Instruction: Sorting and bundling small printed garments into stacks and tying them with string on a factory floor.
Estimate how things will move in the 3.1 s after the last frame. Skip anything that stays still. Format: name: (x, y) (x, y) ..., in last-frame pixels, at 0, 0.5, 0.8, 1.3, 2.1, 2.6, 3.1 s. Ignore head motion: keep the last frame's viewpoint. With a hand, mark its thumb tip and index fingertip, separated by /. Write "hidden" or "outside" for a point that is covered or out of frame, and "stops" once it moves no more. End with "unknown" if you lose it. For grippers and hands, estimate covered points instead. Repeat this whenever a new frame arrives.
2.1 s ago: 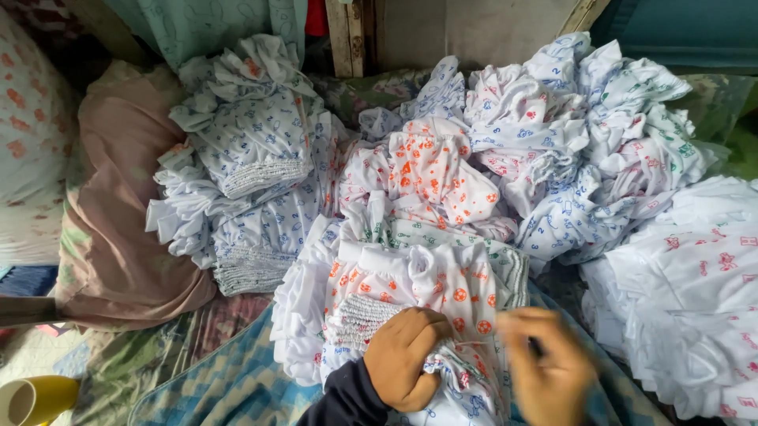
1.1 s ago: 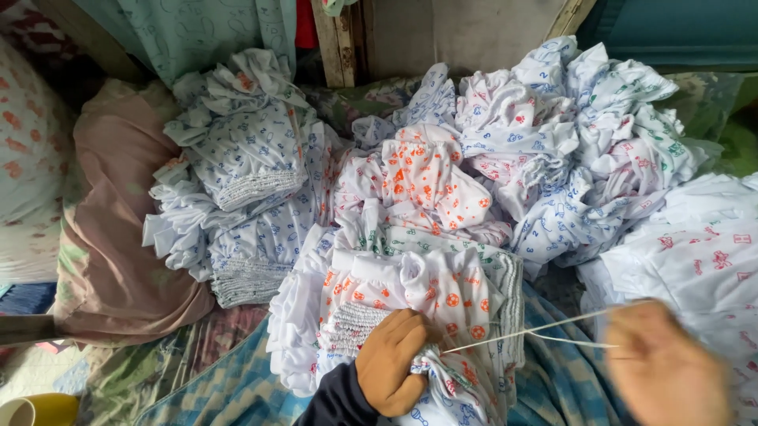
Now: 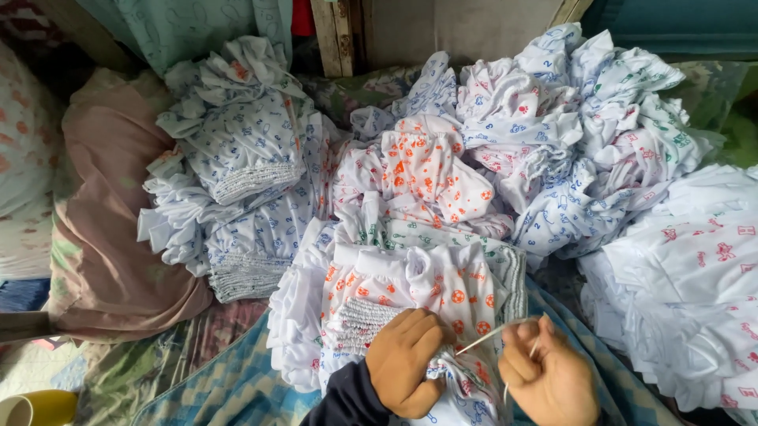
white string: (503, 328) (485, 345) (486, 352) (497, 364) (477, 330) (474, 332) (469, 324)
left hand: (442, 385)/(452, 347) (444, 382)/(452, 341) (454, 395)/(455, 350) (447, 405)/(458, 366) (465, 368)/(468, 335) (468, 362)/(465, 330) (453, 371)/(463, 332)
right hand: (535, 334)/(513, 344) (463, 363)/(492, 377) (468, 370)/(503, 388) (473, 376)/(513, 396) (495, 353)/(479, 332) (493, 349)/(479, 334) (482, 344)/(461, 335)

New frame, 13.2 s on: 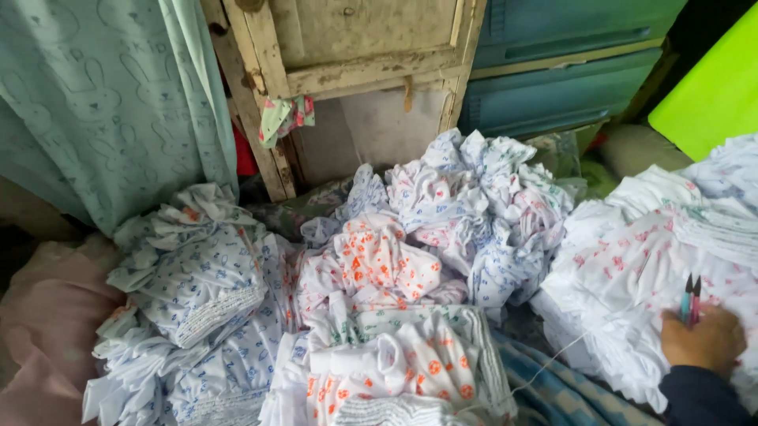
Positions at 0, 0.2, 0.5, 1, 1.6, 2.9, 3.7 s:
bundle of printed white pants with elastic waistbands: (403, 414) (403, 414) (394, 421) outside stops
white string: (545, 366) (545, 366) (510, 382) (476, 367) (469, 365) (507, 345) (487, 338)
pink and teal thread snips: (690, 302) (670, 315) (686, 334) (489, 389) hidden (487, 385) hidden
right hand: (672, 312)/(699, 310) (656, 326)/(677, 329) (680, 340)/(679, 335) (498, 398)/(486, 387) (423, 418)/(417, 411) (452, 391)/(453, 393) (450, 397)/(450, 398)

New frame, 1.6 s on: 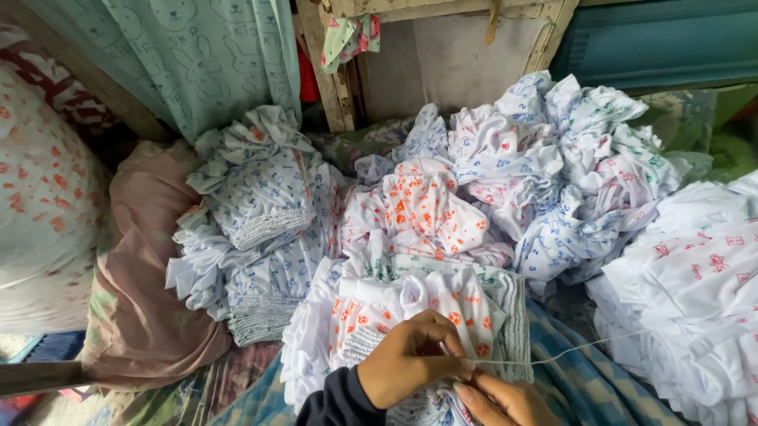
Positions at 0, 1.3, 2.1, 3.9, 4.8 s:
bundle of printed white pants with elastic waistbands: (409, 391) (409, 391) (409, 391) (424, 393) (405, 330)
white string: (533, 362) (589, 352) (563, 339) (573, 338) (573, 338)
left hand: (463, 370)/(457, 368) (507, 360)/(505, 367) (513, 352)/(506, 360) (428, 411)/(446, 358) (375, 326)/(388, 293)
right hand: (468, 400)/(461, 391) (508, 383)/(510, 385) (506, 388)/(505, 389) unknown

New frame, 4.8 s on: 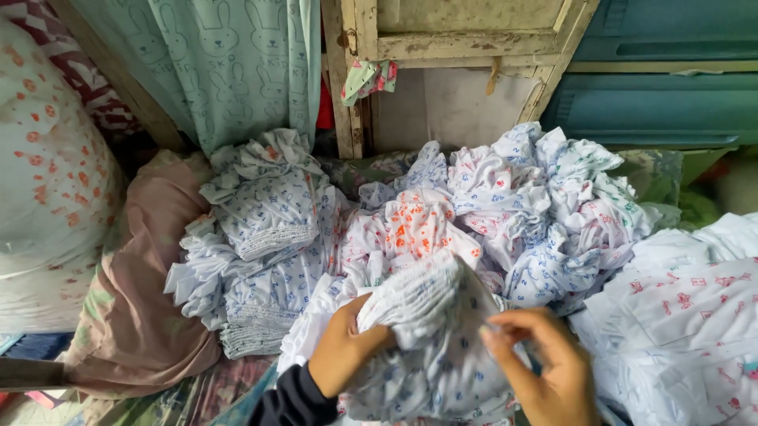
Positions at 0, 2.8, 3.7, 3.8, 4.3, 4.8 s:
right hand: (492, 341)/(491, 316) (474, 345)/(474, 320) (472, 360)/(472, 339) (472, 367)/(475, 335) (469, 369)/(476, 340) (467, 385)/(476, 354)

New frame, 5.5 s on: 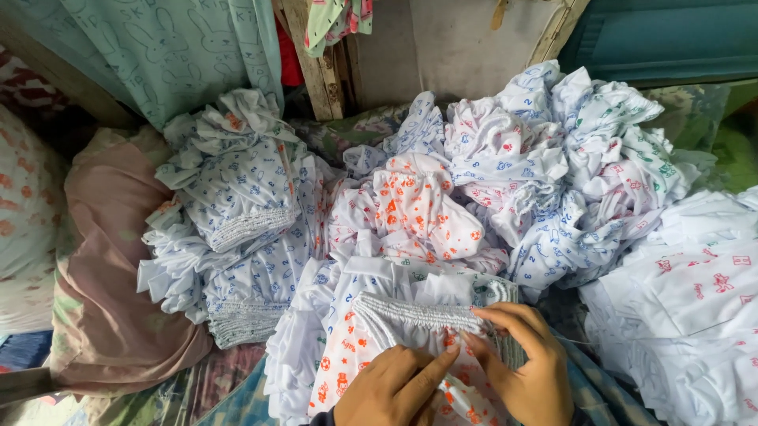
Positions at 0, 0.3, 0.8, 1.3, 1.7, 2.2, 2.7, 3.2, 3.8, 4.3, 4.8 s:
left hand: (437, 390)/(454, 347) (434, 391)/(454, 348) (438, 384)/(456, 338) (450, 381)/(467, 332) (449, 387)/(470, 338) (441, 383)/(461, 335) (443, 386)/(462, 333) (432, 401)/(458, 351) (425, 403)/(452, 349) (432, 403)/(455, 346) (425, 403)/(453, 337)
right hand: (471, 344)/(478, 317) (473, 344)/(485, 328) (476, 345)/(485, 337) (479, 371)/(482, 367) (480, 373)/(488, 358) (472, 383)/(478, 338) (454, 403)/(473, 349) (480, 352)/(482, 327) (469, 341)/(481, 324) (466, 384)/(476, 343) (492, 370)/(471, 346)

